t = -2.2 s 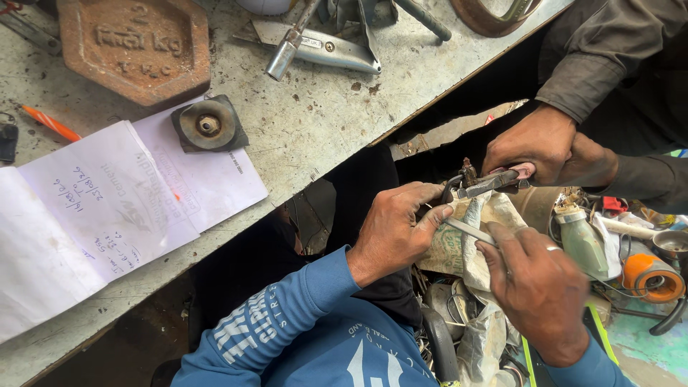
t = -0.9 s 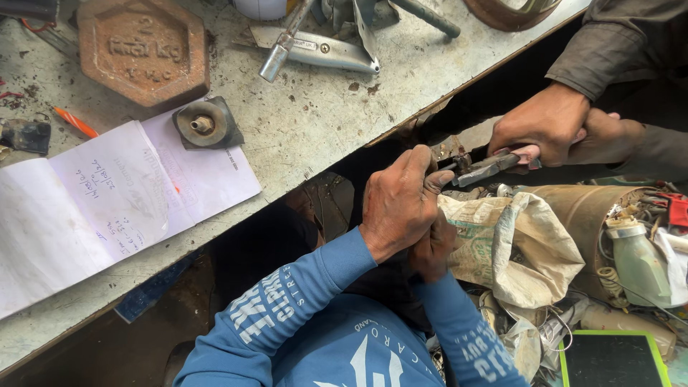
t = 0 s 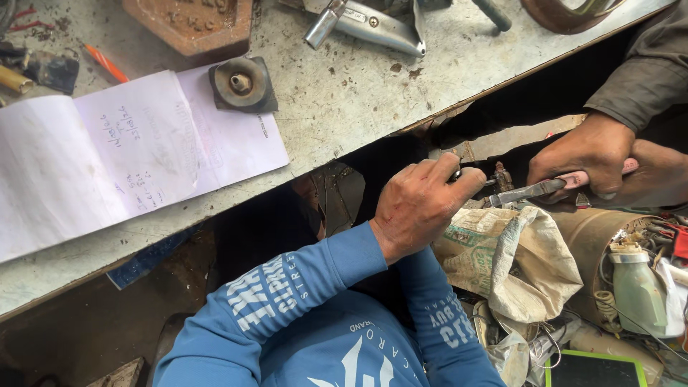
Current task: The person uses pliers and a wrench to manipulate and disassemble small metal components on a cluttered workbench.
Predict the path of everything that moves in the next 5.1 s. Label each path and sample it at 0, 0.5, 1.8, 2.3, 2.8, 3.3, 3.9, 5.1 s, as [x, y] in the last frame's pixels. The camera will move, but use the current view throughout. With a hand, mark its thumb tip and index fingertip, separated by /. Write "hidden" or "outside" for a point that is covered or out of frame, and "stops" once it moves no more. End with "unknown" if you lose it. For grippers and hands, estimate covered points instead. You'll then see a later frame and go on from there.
pliers with red and pink handles: [549, 186] [549, 186] [549, 186] [549, 186] [549, 186] [549, 186] [549, 186] [548, 350]
silver ring wrench: hidden hidden hidden hidden hidden [485, 164] [381, 112] [381, 112]
small metal valve fitting: [501, 180] [491, 173] [509, 208] [504, 226] [515, 271] [561, 290] [533, 303] hidden
left hand: [458, 185]/[474, 175] [456, 180]/[462, 171] [502, 219]/[482, 199] [492, 244]/[475, 221] [497, 286]/[494, 265] [539, 310]/[536, 292] [493, 317]/[522, 315] [549, 322]/[571, 331]
right hand: [415, 202]/[406, 192] [416, 198]/[407, 191] [450, 241]/[448, 237] [449, 255]/[445, 252] [442, 274]/[437, 275] [470, 154]/[468, 139] [553, 299]/[542, 244] [504, 344]/[479, 334]

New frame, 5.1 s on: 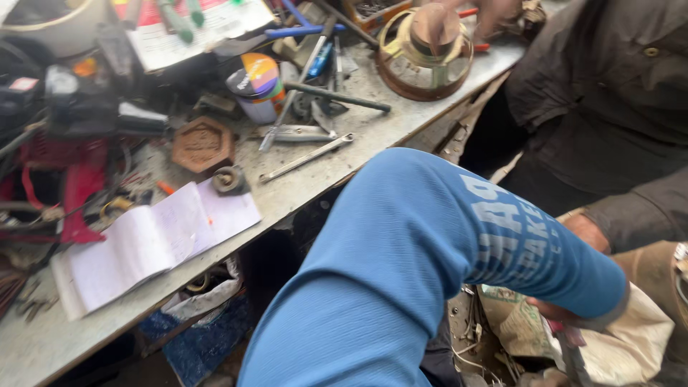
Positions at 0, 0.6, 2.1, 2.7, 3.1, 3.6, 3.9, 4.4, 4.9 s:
pliers with red and pink handles: [565, 335] [495, 323] [331, 323] [325, 317] [328, 338] [331, 334] [308, 314] [303, 299] [306, 295]
L-shaped hex key: hidden hidden [328, 285] [322, 270] [317, 285] [329, 277] [335, 272] [311, 249] [325, 260]
small metal valve fitting: hidden hidden [337, 290] [327, 284] [331, 300] [354, 304] [322, 284] [325, 277] [318, 276]
left hand: [571, 316]/[603, 322] [457, 350]/[473, 319] [338, 357]/[343, 343] [317, 364]/[333, 350] outside [326, 376]/[329, 366] [311, 359]/[311, 349] [298, 324]/[289, 307] [300, 319]/[290, 300]
right hand: [534, 351]/[504, 347] [511, 322]/[513, 327] [324, 264]/[344, 277] [326, 262]/[332, 263] [330, 267]/[316, 293] [303, 311]/[298, 289] [356, 295]/[347, 282] [313, 249]/[314, 252] [322, 274]/[301, 281]

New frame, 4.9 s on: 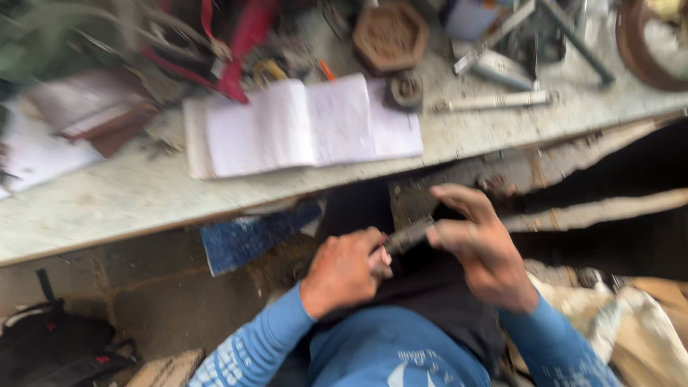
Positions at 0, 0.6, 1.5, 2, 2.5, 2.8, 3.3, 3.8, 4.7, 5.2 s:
pliers with red and pink handles: [393, 245] [383, 240] [389, 267] [390, 260] [399, 254] [402, 287] [368, 248] [362, 241] [365, 283] [382, 257]
L-shaped hex key: [444, 223] [448, 239] [435, 244] [432, 228] [434, 205] [430, 216] [418, 248] [408, 222] [382, 251] [406, 206]
small metal valve fitting: [427, 235] [418, 229] [417, 258] [422, 254] [410, 245] [403, 239] [391, 230] [387, 224] [369, 263] [414, 248]
left hand: [387, 269]/[381, 245] [380, 253]/[364, 234] [382, 321]/[375, 295] [386, 275]/[370, 256] [395, 269]/[374, 251] [399, 307]/[396, 294] [377, 277]/[368, 261] [361, 251]/[349, 235] [373, 314]/[395, 309] [378, 276]/[369, 257]
right hand: [450, 240]/[432, 240] [458, 269]/[448, 245] [460, 246]/[440, 237] [442, 224]/[430, 206] [423, 198]/[419, 211] [426, 285]/[417, 268] [438, 281]/[407, 268] [413, 234]/[407, 230] [411, 251]/[402, 256] [415, 219]/[396, 195]

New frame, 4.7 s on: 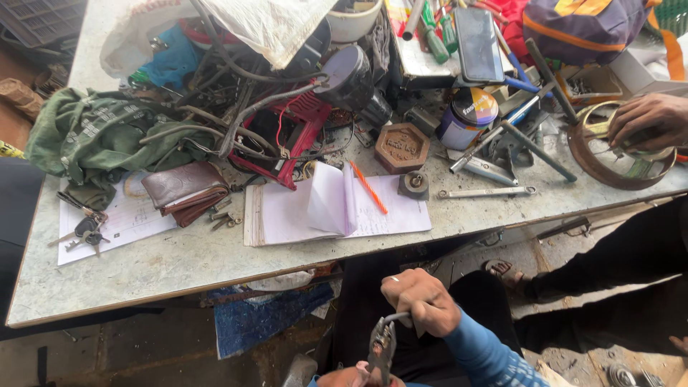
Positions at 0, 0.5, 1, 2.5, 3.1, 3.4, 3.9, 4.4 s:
pliers with red and pink handles: [380, 356] [395, 332] [390, 332] [406, 365] [385, 337] [385, 336] [372, 317] [411, 385]
L-shaped hex key: [397, 316] [414, 280] [409, 289] hidden [406, 306] [407, 300] [409, 290] hidden
small metal valve fitting: [383, 335] [424, 323] hidden [430, 351] [413, 328] [405, 317] [392, 296] [426, 371]
left hand: outside/[409, 385] [392, 351]/[382, 332] [394, 350]/[378, 332] outside/[419, 382] [390, 355]/[378, 338] outside/[388, 372] [379, 334]/[364, 320] outside
right hand: [422, 313]/[414, 324] [422, 291]/[405, 271] [392, 287]/[400, 276] [445, 342]/[444, 337] [391, 309]/[399, 291] [459, 355]/[460, 344] [412, 298]/[411, 283] [442, 347]/[427, 350]

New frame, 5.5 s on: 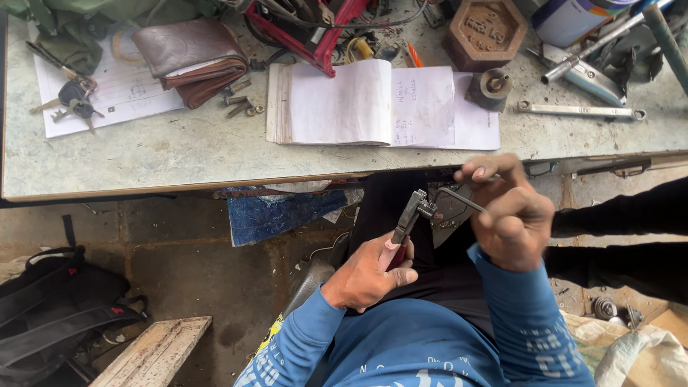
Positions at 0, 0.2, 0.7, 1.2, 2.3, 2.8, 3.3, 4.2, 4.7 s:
pliers with red and pink handles: [401, 232] [402, 229] [411, 264] [400, 253] [544, 225] [588, 251] [622, 207] [673, 171] [663, 162]
L-shaped hex key: [461, 199] [454, 196] [453, 220] hidden [652, 207] [638, 208] outside outside outside
small metal valve fitting: [427, 209] [426, 210] [440, 253] hidden [586, 210] [636, 202] outside outside outside
left hand: [415, 274]/[403, 258] [411, 278]/[398, 259] [417, 316]/[416, 299] [410, 269]/[402, 251] [546, 275]/[534, 254] [574, 293]/[561, 267] [605, 252]/[591, 238] [660, 201]/[662, 194] [656, 194]/[647, 196]
right hand: [501, 218]/[488, 223] [490, 208]/[480, 195] [459, 192]/[437, 187] [431, 249]/[438, 243] outside outside outside outside outside

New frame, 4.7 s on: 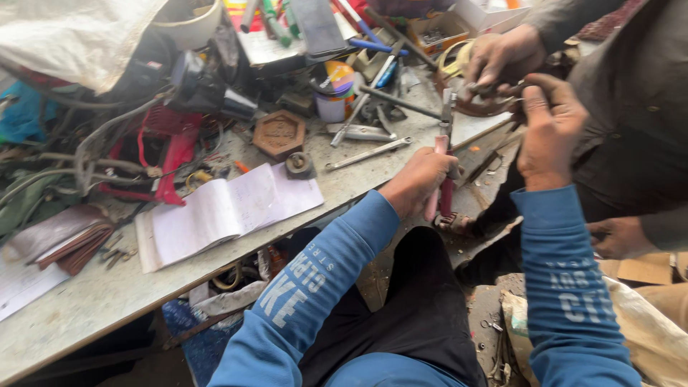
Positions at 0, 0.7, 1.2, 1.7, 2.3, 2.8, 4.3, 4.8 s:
pliers with red and pink handles: [444, 148] [326, 284] [319, 303] [291, 305] [305, 327] [317, 329] [311, 273] [388, 216]
black smartphone: [318, 24] [318, 24] outside [198, 162] [153, 240] [87, 245] [104, 229] [104, 229]
left hand: [454, 171]/[456, 174] [332, 310]/[336, 305] [329, 333]/[327, 322] [302, 329]/[301, 322] [304, 331]/[295, 338] [314, 344]/[304, 339] [318, 279]/[327, 261] [372, 245]/[362, 218]
right hand: [534, 88]/[533, 75] [325, 52]/outside [321, 35]/[342, 12] [224, 205]/[209, 157] [174, 276]/[157, 226] [118, 276]/[102, 223] [348, 296]/[330, 286] [388, 251]/[380, 242]

